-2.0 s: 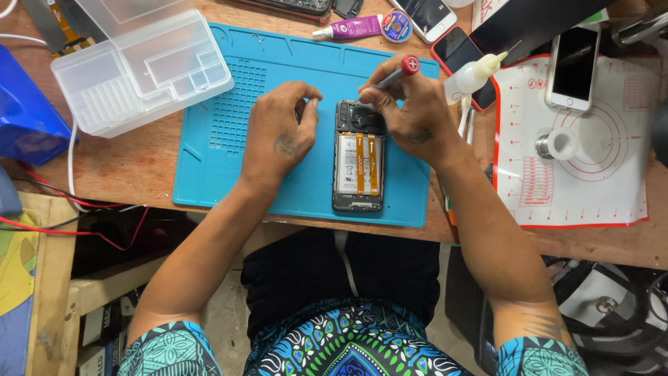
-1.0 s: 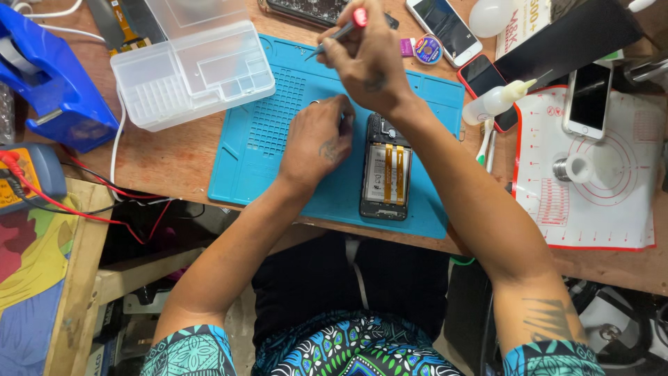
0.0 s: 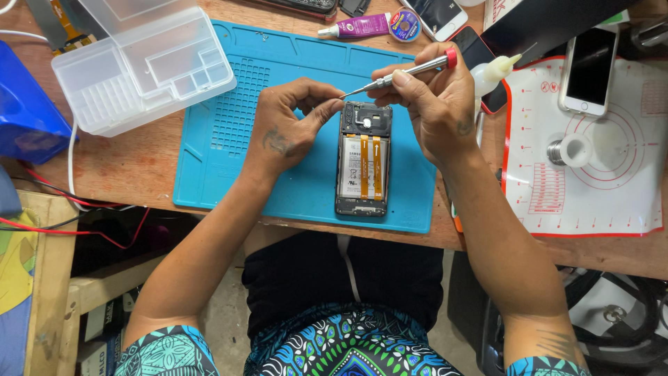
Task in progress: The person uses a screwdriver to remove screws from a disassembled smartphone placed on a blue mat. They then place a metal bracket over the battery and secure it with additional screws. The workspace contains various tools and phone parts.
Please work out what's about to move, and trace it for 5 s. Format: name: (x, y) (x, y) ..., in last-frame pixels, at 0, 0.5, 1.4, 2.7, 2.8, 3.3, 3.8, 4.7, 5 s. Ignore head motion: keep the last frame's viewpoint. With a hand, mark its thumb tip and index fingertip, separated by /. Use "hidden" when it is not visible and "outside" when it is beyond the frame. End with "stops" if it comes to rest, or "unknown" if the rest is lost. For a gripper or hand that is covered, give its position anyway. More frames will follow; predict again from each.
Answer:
silver precision screwdriver with red cap: (403, 75) (403, 86) (374, 102) (349, 102) (353, 103) (348, 105) (348, 104) (350, 107) (382, 80)
left hand: (345, 106)/(342, 98) (352, 117)/(348, 113) (317, 116)/(343, 106) (314, 116)/(343, 108) (314, 115)/(343, 107) (313, 117)/(341, 109) (312, 116)/(342, 108) (313, 108)/(339, 97) (303, 106)/(318, 108)
right hand: (402, 77)/(418, 60) (382, 94)/(410, 80) (359, 118)/(378, 67) (347, 114)/(343, 79) (341, 115)/(342, 77) (345, 115)/(341, 82) (350, 113)/(344, 80) (346, 119)/(344, 80) (361, 93)/(398, 42)

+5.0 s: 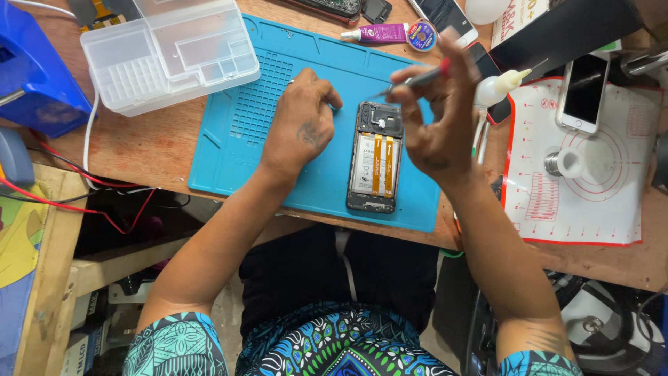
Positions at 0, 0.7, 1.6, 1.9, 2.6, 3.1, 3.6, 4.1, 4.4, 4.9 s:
silver precision screwdriver with red cap: (411, 81) (325, 10) (422, 77) (422, 82) (420, 87) (423, 87) (423, 102) (417, 103) (407, 107) (409, 105)
left hand: (323, 103)/(337, 106) (328, 107)/(338, 108) (362, 98)/(357, 88) (360, 99)/(356, 94) (358, 101)/(358, 99) (371, 115)/(369, 110) (358, 115)/(363, 108) (357, 116)/(360, 110) (355, 115)/(361, 110) (352, 109)/(359, 103)
right hand: (388, 92)/(432, 46) (318, 18)/outside (413, 85)/(452, 58) (410, 90)/(450, 59) (410, 93)/(448, 63) (401, 98)/(458, 57) (402, 111)/(438, 69) (398, 112)/(426, 67) (399, 115)/(416, 73) (392, 116)/(408, 75)

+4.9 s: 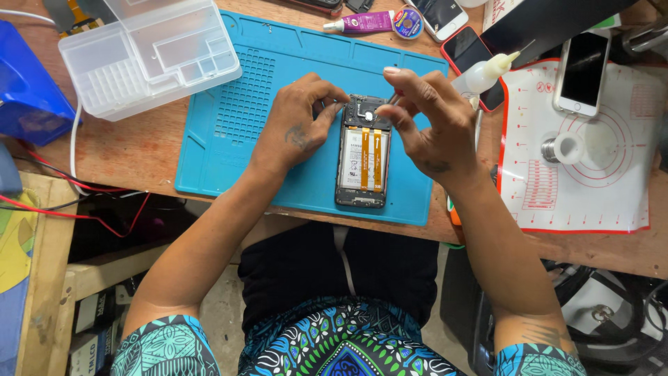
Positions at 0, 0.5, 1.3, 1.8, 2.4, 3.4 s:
silver precision screwdriver with red cap: (392, 100) (394, 100) (389, 100) (385, 104) (333, 31) (387, 91)
left hand: (339, 106)/(346, 100) (339, 105)/(345, 99) (339, 104)/(345, 98) (335, 103)/(342, 97) (331, 108)/(337, 103) (341, 99)/(333, 85)
right hand: (376, 112)/(389, 69) (383, 105)/(393, 70) (384, 107)/(388, 77) (374, 112)/(381, 77) (325, 29)/(338, 12) (386, 96)/(404, 92)

